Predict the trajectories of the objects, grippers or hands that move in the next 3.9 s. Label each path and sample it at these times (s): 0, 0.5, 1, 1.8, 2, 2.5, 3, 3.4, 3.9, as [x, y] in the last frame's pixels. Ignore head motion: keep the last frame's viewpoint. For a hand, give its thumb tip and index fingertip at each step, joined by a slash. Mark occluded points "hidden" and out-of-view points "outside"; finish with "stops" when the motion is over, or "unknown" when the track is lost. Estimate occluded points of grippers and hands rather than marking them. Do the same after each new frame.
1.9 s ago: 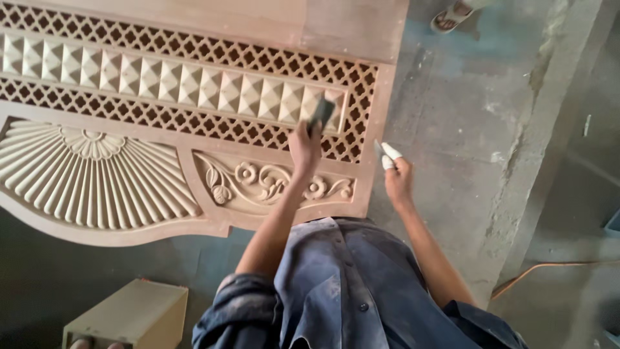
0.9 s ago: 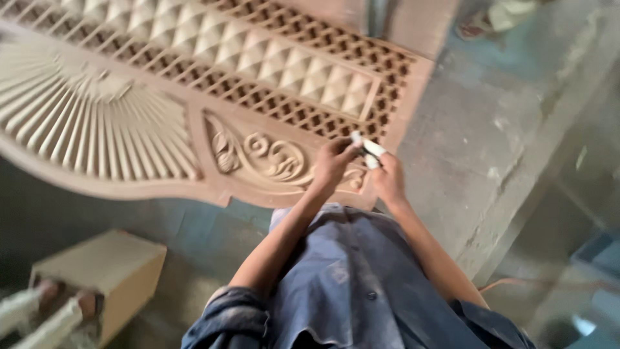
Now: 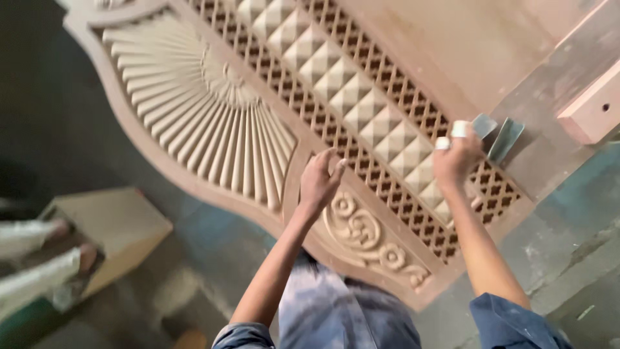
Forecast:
small folded grey sandpaper piece: hidden outside outside [297, 81] [291, 137] [391, 299] [418, 341] [429, 329] [471, 307]
left hand: [343, 162]/[333, 150] outside outside [304, 101]/[301, 88] [302, 153]/[299, 144] [376, 269]/[379, 251] [404, 318]/[411, 308] [420, 315]/[424, 308] [458, 296]/[459, 293]
right hand: [447, 141]/[457, 129] [341, 68]/[344, 39] [347, 76]/[354, 50] [342, 83]/[348, 64] [337, 130]/[329, 116] [398, 294]/[396, 281] [406, 337]/[410, 324] [424, 333]/[429, 322] [470, 310]/[470, 302]

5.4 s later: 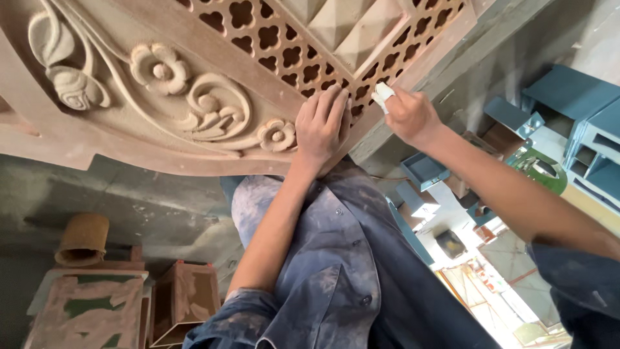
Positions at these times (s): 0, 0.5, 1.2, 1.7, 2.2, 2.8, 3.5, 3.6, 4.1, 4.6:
small folded grey sandpaper piece: [376, 95] [390, 88] [381, 86] [382, 89] [389, 90] [371, 126] [376, 109] [376, 108] [378, 78] [377, 82]
left hand: [348, 103]/[344, 89] [346, 104]/[345, 89] [349, 107]/[345, 90] [349, 109]/[347, 90] [351, 106]/[348, 92] [359, 121]/[361, 111] [365, 107]/[370, 97] [364, 108]/[368, 97] [348, 85]/[347, 75] [345, 88]/[342, 78]
right hand: [380, 99]/[384, 97] [400, 97]/[394, 89] [380, 86]/[378, 89] [384, 98]/[381, 90] [392, 103]/[389, 86] [375, 137]/[376, 125] [382, 120]/[382, 108] [382, 123]/[383, 109] [381, 77]/[376, 80] [377, 87]/[378, 83]

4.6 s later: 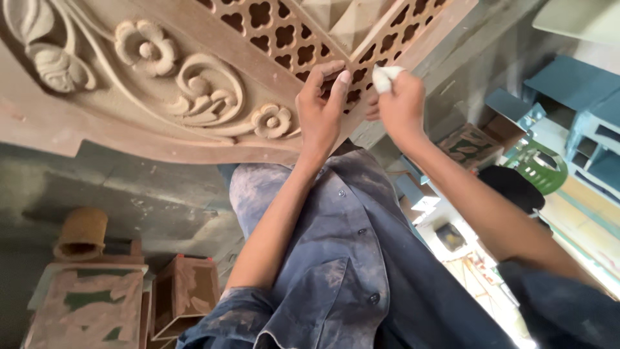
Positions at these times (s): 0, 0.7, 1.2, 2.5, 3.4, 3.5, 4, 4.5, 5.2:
small folded grey sandpaper piece: [377, 72] [377, 73] [360, 79] [378, 89] [369, 127] [371, 130] [380, 130] [420, 56] [392, 6]
left hand: [344, 76]/[342, 67] [349, 77]/[343, 70] [338, 57]/[344, 36] [340, 62]/[345, 41] [362, 131]/[364, 121] [362, 130]/[363, 121] [372, 130]/[374, 112] [418, 53]/[411, 38] [360, 61]/[357, 48]
right hand: [377, 76]/[378, 73] [395, 82]/[384, 69] [367, 88]/[360, 78] [384, 102]/[376, 94] [376, 133]/[373, 121] [378, 133]/[375, 123] [389, 140]/[387, 130] [432, 65]/[426, 61] outside/[395, 2]

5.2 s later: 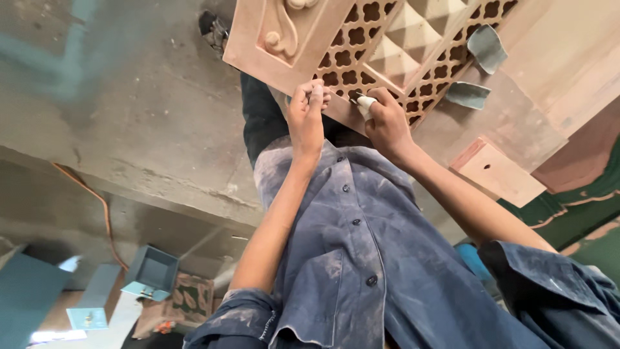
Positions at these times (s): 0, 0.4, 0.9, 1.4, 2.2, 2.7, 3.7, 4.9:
small folded grey sandpaper piece: [356, 100] [361, 104] [371, 105] [363, 107] [356, 104] [356, 103] [340, 104] [341, 89]
left hand: [318, 88]/[323, 83] [329, 89]/[331, 82] [334, 93]/[333, 84] [323, 83]/[320, 84] [318, 79]/[320, 78] [323, 83]/[323, 79] [302, 86]/[301, 81] [302, 87]/[302, 81]
right hand: [371, 115]/[361, 100] [369, 120]/[367, 110] [377, 117]/[376, 117] [374, 122]/[375, 119] [360, 104]/[353, 103] [359, 102]/[356, 106] [353, 119]/[345, 107] [350, 102]/[349, 96]

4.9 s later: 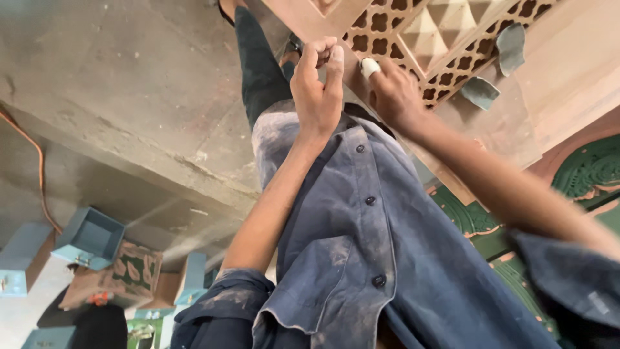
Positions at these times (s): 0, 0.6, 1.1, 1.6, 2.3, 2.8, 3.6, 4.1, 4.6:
small folded grey sandpaper piece: [362, 66] [371, 49] [378, 79] [372, 115] [357, 129] [352, 121] [368, 132] [378, 116] [359, 114]
left hand: [337, 50]/[335, 44] [338, 55]/[333, 46] [345, 58]/[342, 51] [362, 87]/[362, 77] [363, 93]/[362, 83] [391, 80]/[389, 68] [365, 119]/[373, 111] [372, 114]/[380, 107] [357, 118]/[360, 115]
right hand: [368, 82]/[369, 75] [379, 46]/[374, 48] [383, 82]/[378, 79] [373, 122]/[372, 117] [357, 128]/[358, 125] [357, 123]/[354, 118] [361, 127]/[380, 118] [375, 128]/[389, 121] [360, 129]/[359, 122]

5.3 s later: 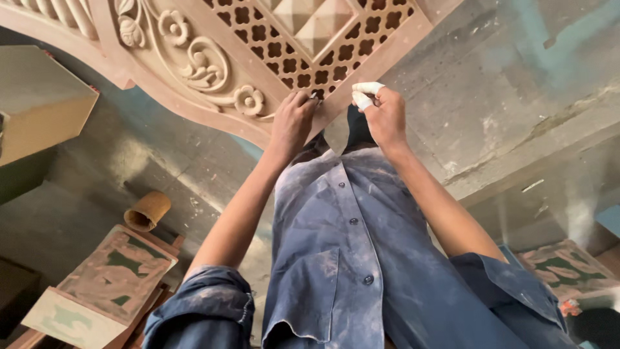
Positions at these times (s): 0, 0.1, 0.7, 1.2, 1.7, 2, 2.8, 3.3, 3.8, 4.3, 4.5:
small folded grey sandpaper piece: [315, 97] [314, 96] [307, 97] [288, 88] [309, 95] [303, 97] [305, 91] [311, 89] [310, 93] stops
left hand: [313, 109]/[317, 104] [306, 113]/[313, 101] [299, 112]/[300, 109] [289, 86]/[295, 86] [287, 92]/[303, 93] [295, 104]/[306, 95] [302, 90]/[303, 89] [300, 90]/[307, 90] [297, 103]/[310, 89] [300, 98]/[312, 92] [302, 105]/[308, 95]
right hand: [358, 96]/[355, 89] [357, 98]/[355, 91] [383, 106]/[377, 98] [421, 102]/[413, 94] [367, 64]/[372, 52] [356, 49]/[381, 33] [348, 54]/[374, 38] [348, 50]/[376, 34] [346, 51]/[369, 39] stops

